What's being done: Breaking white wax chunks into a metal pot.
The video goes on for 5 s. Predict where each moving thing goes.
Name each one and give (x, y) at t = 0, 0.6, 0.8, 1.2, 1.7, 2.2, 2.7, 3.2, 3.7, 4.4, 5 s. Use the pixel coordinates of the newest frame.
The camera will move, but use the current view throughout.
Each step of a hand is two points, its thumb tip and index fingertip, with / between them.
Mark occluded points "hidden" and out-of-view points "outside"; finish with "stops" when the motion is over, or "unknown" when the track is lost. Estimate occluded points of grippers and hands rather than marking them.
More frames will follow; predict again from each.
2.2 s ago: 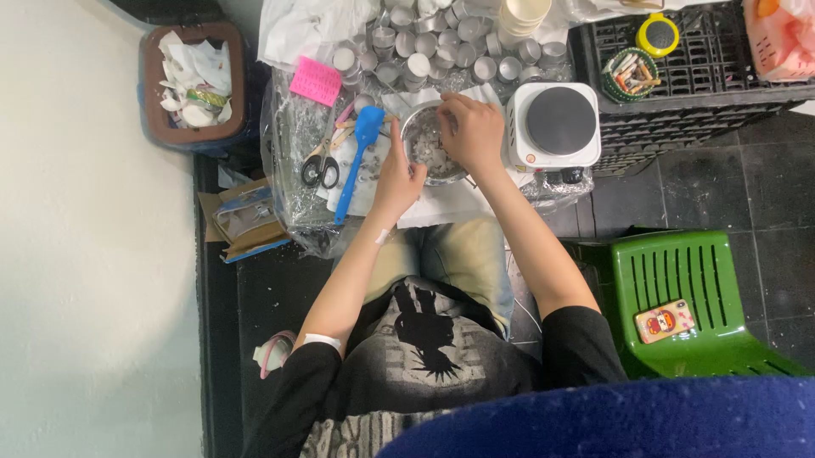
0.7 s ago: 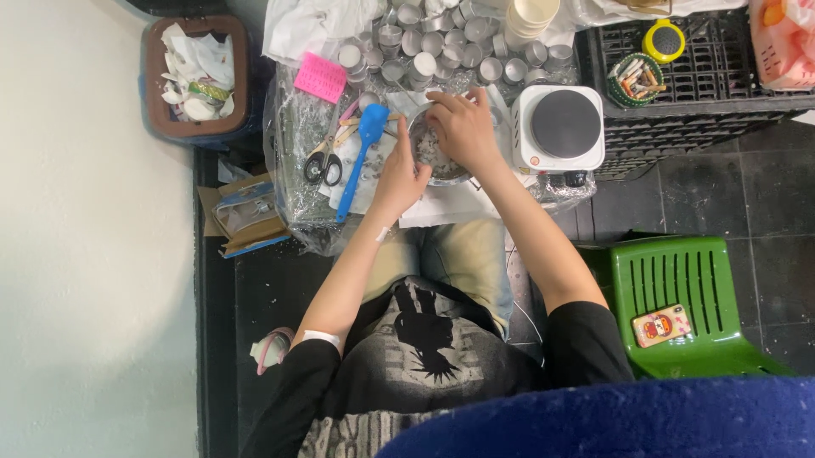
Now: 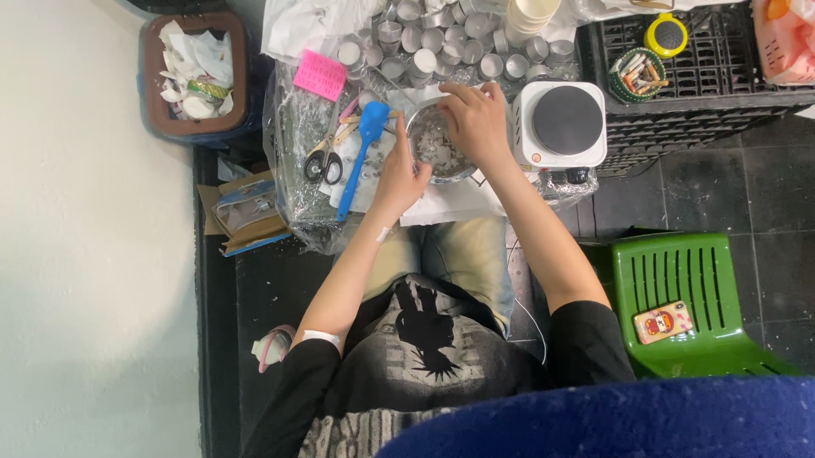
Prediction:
left hand: (422, 164)/(395, 112) (422, 163)/(397, 112) (421, 163)/(399, 112) (420, 160)/(399, 112) (423, 163)/(397, 115) (422, 161)/(398, 115) (424, 164)/(399, 117) (424, 166)/(395, 121) (428, 159)/(407, 108) (428, 156)/(414, 103) (429, 155)/(419, 100)
right hand: (443, 109)/(443, 107) (443, 110)/(444, 108) (448, 111)/(447, 110) (448, 112)/(446, 110) (455, 112)/(453, 110) (451, 111)/(446, 110) (452, 121)/(445, 116) (456, 118)/(456, 113) (471, 112)/(468, 106) stops

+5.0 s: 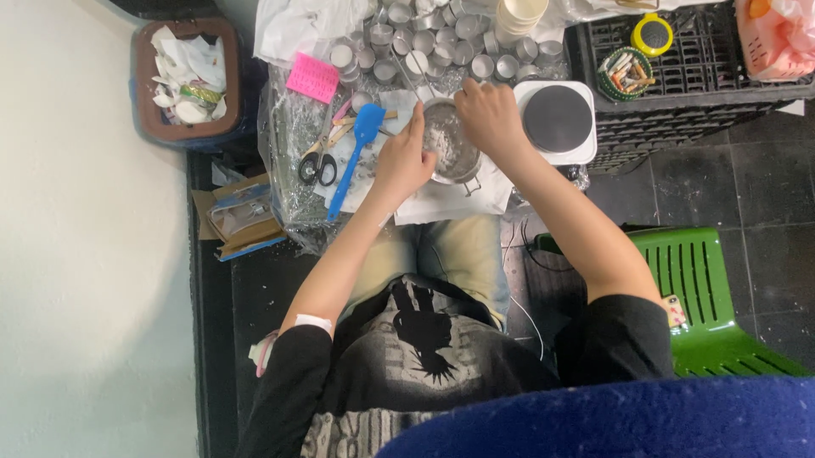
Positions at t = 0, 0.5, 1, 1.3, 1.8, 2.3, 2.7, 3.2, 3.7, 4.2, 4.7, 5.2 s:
left hand: (426, 154)/(415, 99) (425, 153)/(414, 100) (419, 147)/(408, 92) (418, 147)/(406, 93) (426, 151)/(405, 103) (426, 157)/(410, 105) (421, 152)/(406, 102) (419, 148)/(416, 93) (425, 148)/(420, 92) (411, 135)/(389, 108) (438, 136)/(436, 128) (429, 144)/(425, 134)
right hand: (468, 112)/(468, 109) (455, 111)/(458, 108) (452, 100)/(455, 101) (446, 101)/(449, 101) (471, 108)/(470, 103) (446, 112)/(450, 114) (453, 111)/(455, 105) (458, 105)/(456, 101) (442, 115)/(441, 113) (447, 115)/(466, 111) (449, 132)/(454, 124) (472, 114)/(474, 112)

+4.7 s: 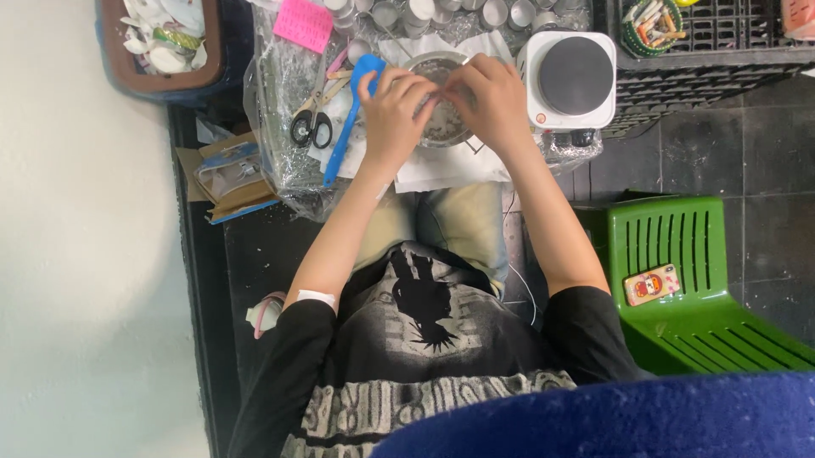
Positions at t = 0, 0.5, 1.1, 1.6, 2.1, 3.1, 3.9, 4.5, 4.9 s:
left hand: (435, 100)/(433, 91) (425, 110)/(422, 98) (449, 131)/(403, 43) (447, 129)/(392, 48) (447, 135)/(395, 45) (444, 132)/(391, 64) (437, 110)/(428, 108) (402, 109)/(384, 88) (410, 134)/(391, 109)
right hand: (447, 96)/(454, 87) (474, 76)/(475, 74) (449, 65)/(450, 62) (448, 59)/(448, 59) (436, 78)/(435, 76) (453, 66)/(454, 64) (487, 98)/(490, 89) (496, 93)/(495, 84) (452, 82)/(449, 80)

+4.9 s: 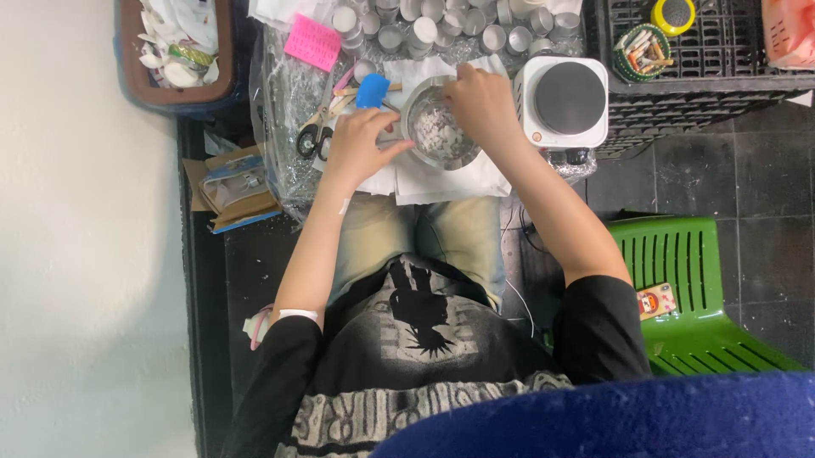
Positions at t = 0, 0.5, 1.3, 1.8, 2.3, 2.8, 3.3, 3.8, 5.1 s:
blue silicone spatula: (365, 107) (365, 107) (365, 107) (365, 107) (365, 107) (365, 107) (365, 107) (365, 107) (302, 120)
left hand: (412, 146)/(395, 122) (422, 151)/(401, 117) (425, 148)/(404, 119) (422, 151)/(401, 118) (413, 136)/(390, 104) (416, 148)/(389, 123) (407, 141)/(388, 127) (351, 135)/(341, 124) (325, 121)/(310, 120)
right hand: (454, 98)/(451, 96) (457, 92)/(455, 88) (438, 94)/(441, 92) (437, 98)/(443, 96) (449, 89)/(453, 87) (441, 109)/(473, 107) (494, 94)/(490, 90) (498, 122)/(499, 104) (461, 129)/(445, 104)

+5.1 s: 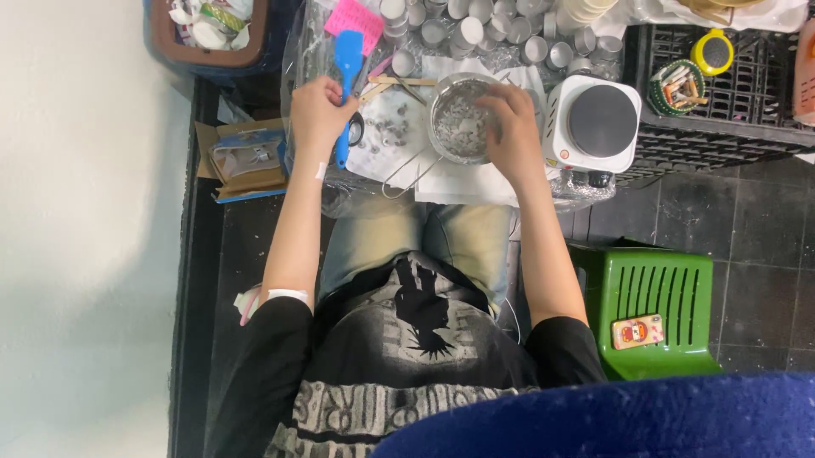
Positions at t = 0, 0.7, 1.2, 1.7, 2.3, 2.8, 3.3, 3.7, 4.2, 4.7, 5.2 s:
small metal pot with wire handle: (467, 118) (467, 118) (467, 118) (451, 112) (425, 80) (370, 46) (319, 42) (323, 48) (349, 54) (451, 141) (450, 129)
blue silicone spatula: (346, 93) (348, 88) (337, 122) stops
thin metal spoon with pink tip: hidden hidden hidden (515, 123) (515, 123) (503, 105) (504, 111) (504, 111) (504, 111) (504, 111) hidden
slim metal scraping tool: (413, 93) (413, 93) (413, 93) hidden hidden hidden (394, 72) (407, 64) (427, 52) (528, 94) (502, 96)
left hand: (355, 100)/(339, 97) (383, 84)/(381, 88) (395, 96)/(398, 89) (399, 109)/(394, 105) (398, 149)/(395, 130) (347, 120)/(349, 107) (306, 114)/(312, 104) (309, 120)/(315, 109) (338, 131)/(332, 116) (396, 167)/(403, 141) (397, 105)/(408, 101)
right hand: (491, 130)/(481, 103) (477, 135)/(476, 111) (480, 134)/(482, 109) (468, 149)/(481, 128) (475, 165)/(475, 146) (473, 133)/(470, 123) (410, 80)/(414, 78) (393, 79)/(395, 71) (439, 53)/(441, 45) (538, 67)/(543, 53) (462, 109)/(468, 105)

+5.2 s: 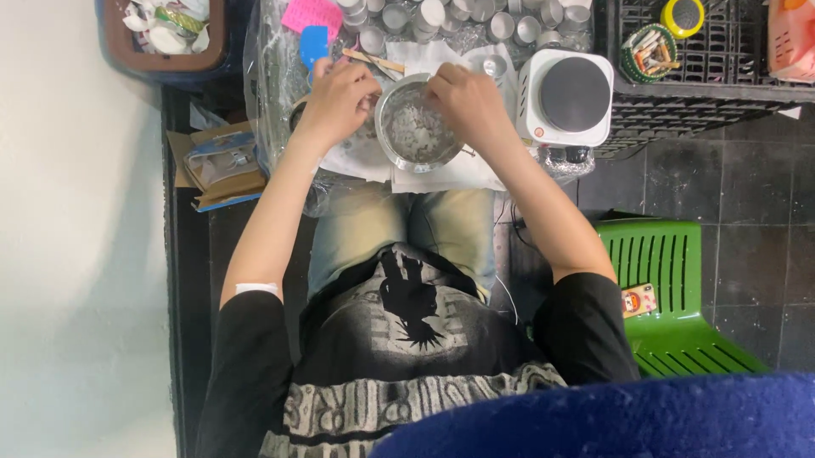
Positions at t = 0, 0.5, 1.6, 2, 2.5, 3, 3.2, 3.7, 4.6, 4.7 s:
small metal pot with wire handle: (419, 123) (419, 123) (443, 100) (442, 96) stops
blue silicone spatula: (313, 66) (312, 81) (313, 90) stops
slim metal scraping tool: (468, 82) (446, 86) (472, 69) hidden hidden hidden hidden hidden hidden hidden
left hand: (365, 100)/(376, 95) (353, 92)/(332, 41) (417, 88)/(430, 50) (429, 77)/(433, 54) (435, 76)/(441, 49) (429, 80)/(437, 49) (432, 79)/(443, 48) stops
right hand: (429, 99)/(435, 94) (452, 92)/(452, 89) (479, 73)/(479, 68) (480, 81)/(471, 74) (476, 92)/(469, 86) (478, 82)/(465, 65) (479, 91)/(468, 77) (483, 94)/(469, 78) (474, 82)/(469, 78) (478, 78)/(470, 70)

